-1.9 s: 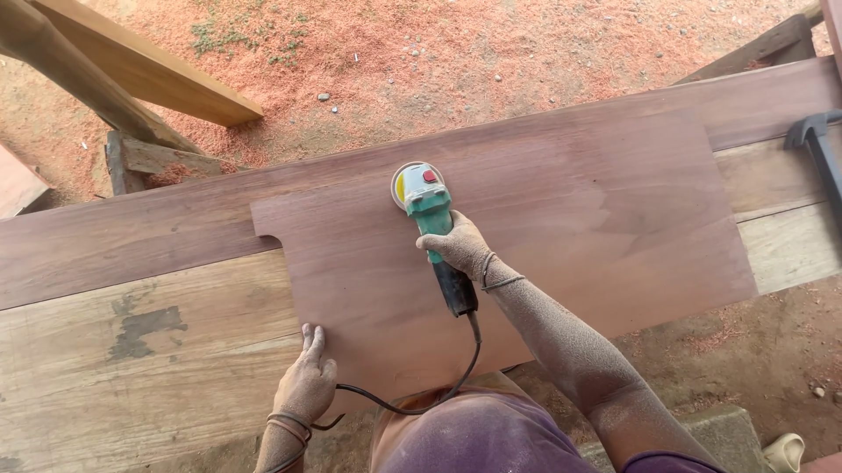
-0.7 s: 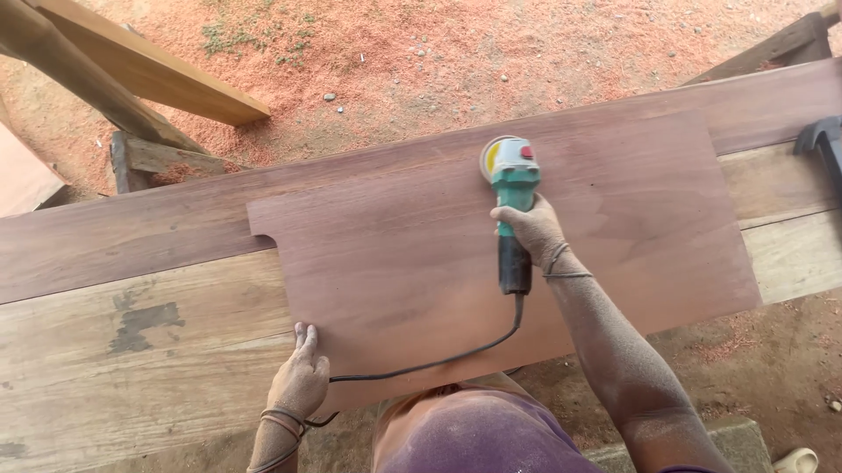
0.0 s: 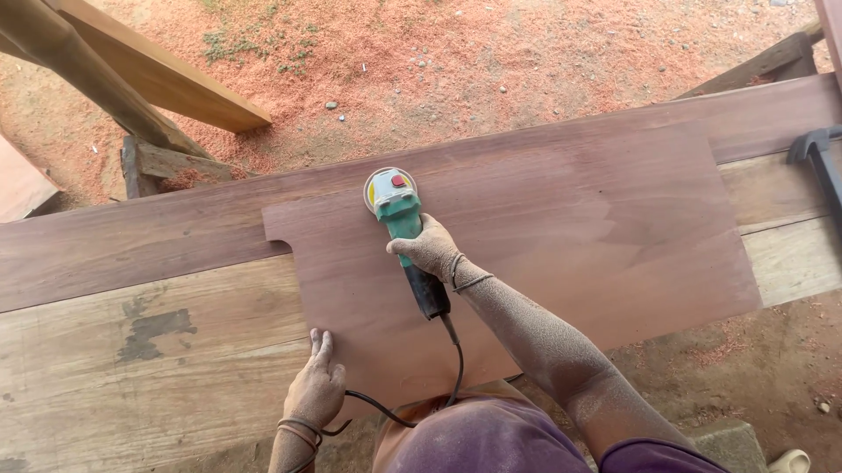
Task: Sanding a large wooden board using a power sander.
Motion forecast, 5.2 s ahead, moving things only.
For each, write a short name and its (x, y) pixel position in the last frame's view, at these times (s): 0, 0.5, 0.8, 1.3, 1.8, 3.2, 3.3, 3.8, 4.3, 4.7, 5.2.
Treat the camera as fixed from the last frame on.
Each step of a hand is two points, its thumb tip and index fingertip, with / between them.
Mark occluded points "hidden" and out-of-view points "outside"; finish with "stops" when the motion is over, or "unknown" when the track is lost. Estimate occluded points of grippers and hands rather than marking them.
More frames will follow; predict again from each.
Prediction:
green and black power sander: (407, 235) (501, 213) (570, 197) (577, 214) (414, 272) (521, 266) (532, 262) (584, 243) (566, 252) (401, 292) (368, 301)
left hand: (338, 369)/(324, 331) (335, 367)/(321, 332) (331, 362)/(313, 330) (350, 354)/(320, 327) (352, 368)/(339, 328) (340, 365)/(329, 328) (340, 364)/(328, 328) (340, 364)/(317, 330) (399, 369)/(385, 339) (420, 369)/(364, 323) (413, 364)/(349, 323)
right hand: (388, 251)/(405, 229) (484, 219)/(493, 207) (554, 195)/(561, 189) (560, 216)/(572, 204) (398, 287)/(411, 261) (505, 276)/(513, 259) (517, 273)/(524, 256) (565, 249)/(572, 237) (549, 263)/(558, 244) (385, 313)/(398, 281) (353, 326)/(372, 287)

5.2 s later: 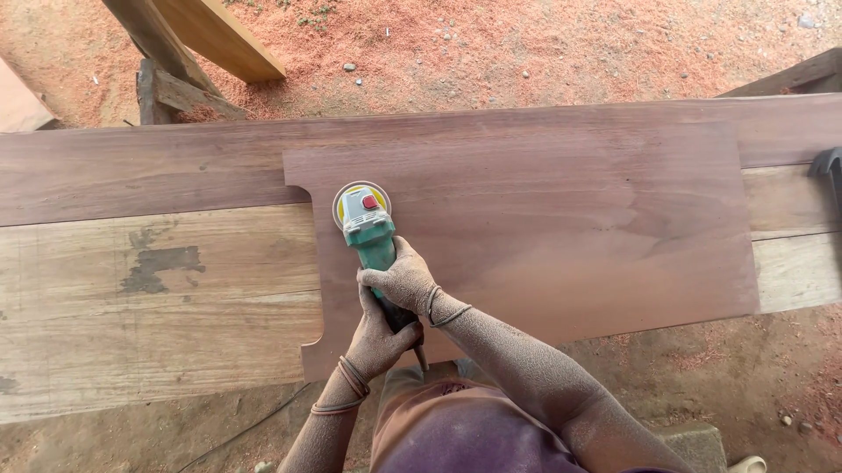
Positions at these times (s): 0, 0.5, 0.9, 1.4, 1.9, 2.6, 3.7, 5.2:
green and black power sander: (376, 256) (407, 249) (458, 240) (520, 233) (588, 235) (504, 222) (502, 210) (692, 224)
left hand: (415, 321)/(355, 277) (441, 317)/(388, 267) (486, 313)/(434, 253) (540, 307)/(492, 243) (600, 309)/(553, 239) (528, 295)/(489, 234) (524, 278)/(476, 224) (696, 290)/(665, 222)
right hand: (360, 277)/(381, 244) (390, 269)/(408, 239) (443, 256)/(456, 236) (504, 245)/(513, 230) (574, 244)/(579, 232) (489, 239)/(499, 215) (489, 224)/(498, 207) (677, 230)/(677, 223)

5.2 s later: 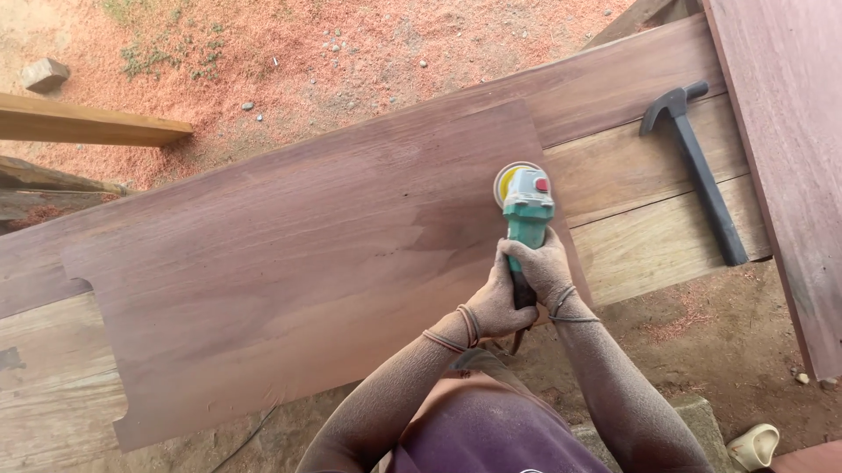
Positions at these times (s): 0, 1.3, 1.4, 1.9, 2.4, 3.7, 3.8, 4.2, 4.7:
green and black power sander: (525, 233) (398, 358) (418, 350) (498, 317) (542, 300) (462, 341) (422, 357) (423, 362) (507, 335)
left hand: (532, 309)/(498, 235) (447, 430)/(404, 379) (465, 423)/(420, 371) (540, 393)/(483, 335) (576, 380)/(527, 315) (512, 418)/(464, 362) (481, 425)/(431, 379) (480, 430)/(423, 385) (548, 420)/(489, 353)
right hand: (504, 244)/(520, 230) (386, 388)/(403, 341) (405, 379)/(420, 336) (487, 343)/(500, 309) (528, 323)/(539, 297) (450, 369)/(463, 329) (416, 384)/(427, 340) (415, 393)/(427, 343) (496, 364)/(507, 327)

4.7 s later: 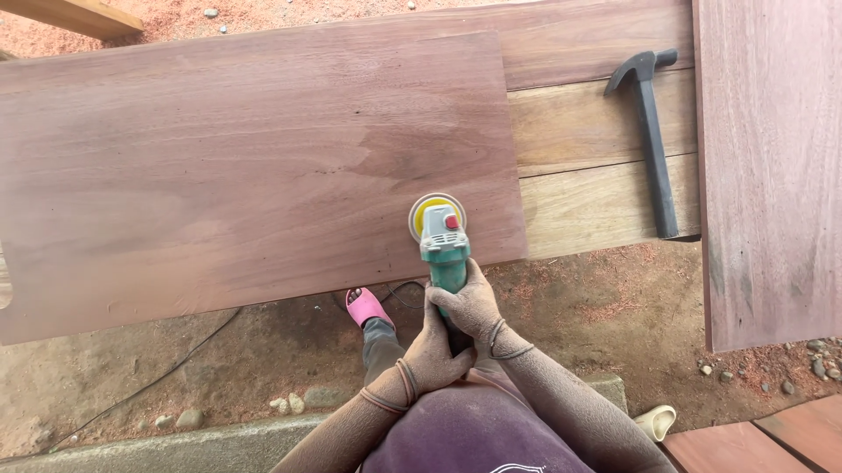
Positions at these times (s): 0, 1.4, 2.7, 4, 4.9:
green and black power sander: (446, 268) (315, 302) (514, 267) (320, 307) (469, 300)
left hand: (471, 351)/(426, 284) (364, 370)/(305, 322) (518, 354)/(479, 285) (356, 383)/(304, 329) (475, 390)/(439, 311)
right hand: (429, 292)/(448, 262) (301, 328)/(327, 284) (492, 285)/(507, 265) (302, 334)/(328, 295) (448, 320)/(464, 296)

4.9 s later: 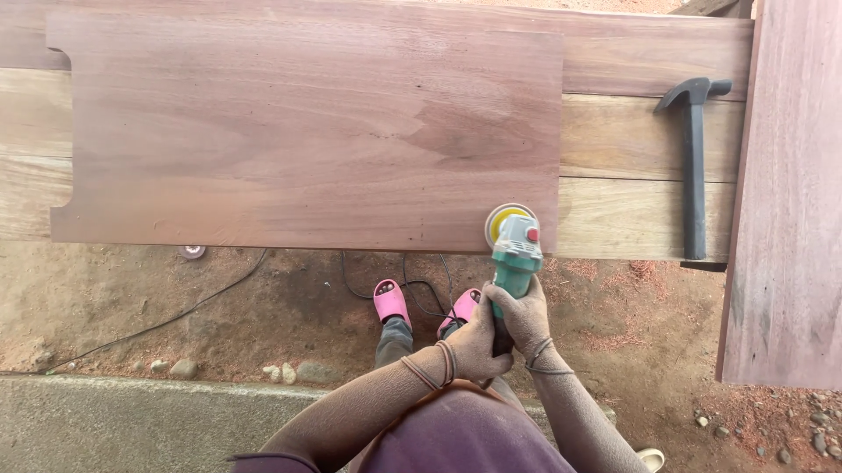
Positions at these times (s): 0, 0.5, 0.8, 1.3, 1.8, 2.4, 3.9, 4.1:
green and black power sander: (512, 275) (481, 272) (365, 273) (389, 274) (484, 276) (581, 289) (556, 283) (585, 288)
left hand: (506, 359)/(479, 282) (478, 357)/(456, 284) (396, 348)/(360, 287) (417, 352)/(379, 293) (489, 358)/(454, 287) (576, 370)/(546, 297) (559, 366)/(527, 293) (579, 368)/(549, 297)
right hand: (489, 288)/(505, 272) (458, 286)/(480, 266) (347, 295)/(370, 266) (372, 295)/(393, 269) (465, 292)/(485, 271) (562, 300)/(575, 285) (539, 298)/(554, 279) (565, 301)/(579, 284)

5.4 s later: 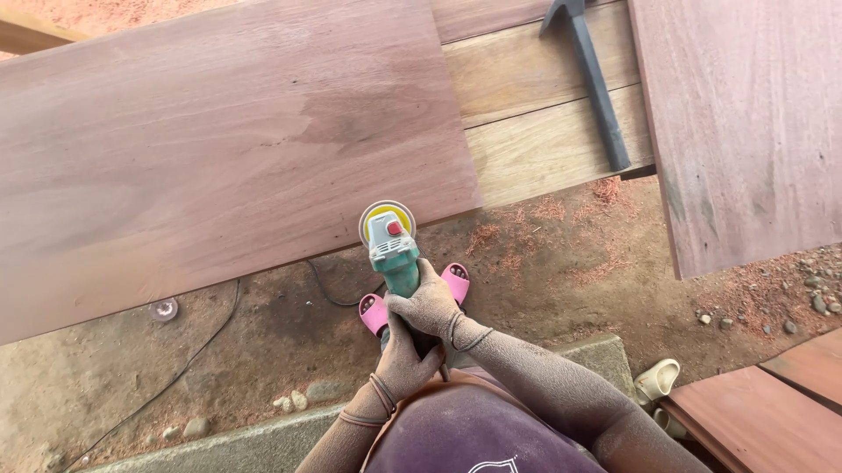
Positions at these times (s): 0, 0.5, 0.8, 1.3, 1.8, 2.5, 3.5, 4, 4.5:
green and black power sander: (400, 275) (489, 260) (518, 255) (446, 254) (453, 255) (496, 247) (251, 252) (293, 245) (347, 231)
left hand: (441, 349)/(389, 296) (509, 342)/(464, 281) (529, 336)/(486, 271) (479, 333)/(442, 275) (486, 331)/(434, 277) (509, 330)/(466, 263) (295, 317)/(248, 273) (333, 310)/(286, 266) (377, 303)/(339, 252)
right hand: (388, 298)/(407, 264) (474, 280)/(490, 258) (500, 271)/(516, 248) (433, 277)/(450, 249) (440, 275)/(456, 251) (478, 264)/(494, 243) (234, 278)/(267, 239) (276, 268)/(302, 237) (328, 253)/(352, 225)

